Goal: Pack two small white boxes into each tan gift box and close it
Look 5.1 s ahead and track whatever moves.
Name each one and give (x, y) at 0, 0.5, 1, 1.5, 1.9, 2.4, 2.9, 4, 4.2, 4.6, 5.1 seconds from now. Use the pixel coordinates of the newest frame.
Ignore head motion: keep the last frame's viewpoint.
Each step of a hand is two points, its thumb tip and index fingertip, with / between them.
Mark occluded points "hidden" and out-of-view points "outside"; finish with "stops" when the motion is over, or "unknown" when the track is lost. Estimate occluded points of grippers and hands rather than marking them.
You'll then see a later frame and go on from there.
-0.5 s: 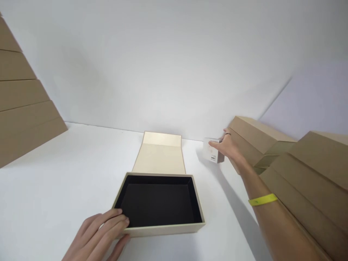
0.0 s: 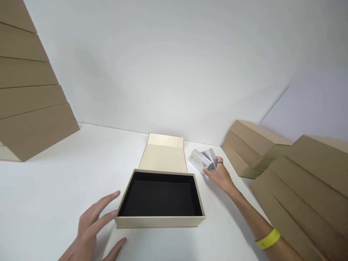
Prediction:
open tan gift box with black lining: (162, 188) (162, 188) (162, 188) (162, 188) (162, 188) (162, 188) (162, 188) (159, 193) (159, 197) (159, 200) (161, 194)
small white printed box: (199, 162) (205, 163) (159, 190) (143, 208) (142, 211) (140, 214) (140, 214) (149, 209) (148, 210) (143, 209) (145, 204)
small white printed box: (209, 159) (222, 160) (182, 185) (197, 183) (181, 195) (165, 184) (182, 209) (176, 207) (176, 208) (176, 207) (183, 206)
left hand: (112, 233)/(120, 211) (131, 202)/(133, 179) (154, 205)/(168, 172) (151, 229)/(159, 201) (165, 218)/(185, 170) (167, 203)/(161, 177) (195, 205)/(189, 194) (149, 247)/(162, 206) (144, 244)/(163, 203) (144, 252)/(161, 208) (149, 228)/(151, 196)
right hand: (205, 167)/(213, 157) (212, 170)/(224, 159) (182, 181)/(182, 176) (206, 178)/(207, 174) (189, 180)/(193, 174) (195, 185)/(199, 174) (193, 196)/(192, 189) (170, 239)/(167, 214) (169, 242)/(166, 214) (166, 249)/(164, 214) (210, 220)/(203, 201)

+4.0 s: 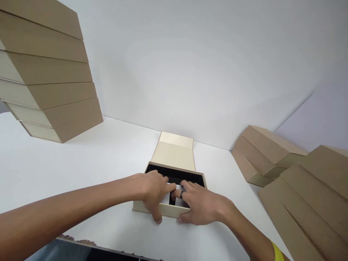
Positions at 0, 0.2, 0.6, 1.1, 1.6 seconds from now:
open tan gift box with black lining: (172, 181) (172, 184) (172, 187) (175, 181) (178, 176)
small white printed box: (184, 199) (184, 200) (184, 199) (191, 199) (191, 199)
left hand: (160, 226)/(171, 196) (156, 223)/(172, 194) (156, 229)/(170, 198) (162, 210)/(164, 184) (176, 228)/(181, 195)
right hand: (179, 224)/(176, 204) (178, 226)/(174, 203) (175, 231)/(172, 203) (216, 213)/(210, 197) (205, 224)/(216, 190)

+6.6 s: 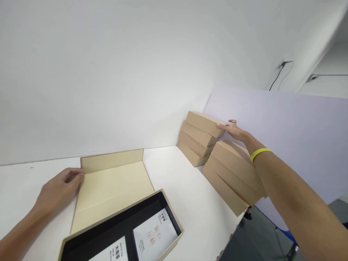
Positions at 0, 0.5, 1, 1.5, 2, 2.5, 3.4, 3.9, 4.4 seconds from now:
closed tan gift box: (206, 123) (205, 123) (205, 123) (173, 155) (177, 155) (177, 155) (173, 155) (176, 155) (182, 154)

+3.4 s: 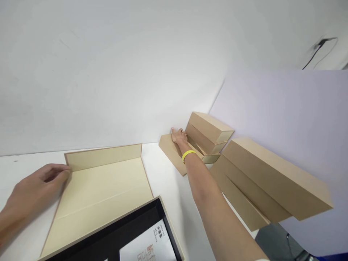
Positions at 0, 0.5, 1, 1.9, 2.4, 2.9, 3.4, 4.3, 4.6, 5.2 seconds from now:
open tan gift box with black lining: (106, 225) hidden hidden outside outside outside outside outside stops
closed tan gift box: (175, 152) (178, 152) (185, 152) (183, 157) stops
right hand: (171, 131)/(177, 130) (169, 148)/(175, 142) (163, 155)/(166, 149) (159, 174)/(164, 156) (159, 176)/(163, 160) (158, 177)/(162, 162) (156, 179)/(162, 164) (156, 179)/(162, 164) (157, 179)/(162, 166) (159, 179)/(162, 166)

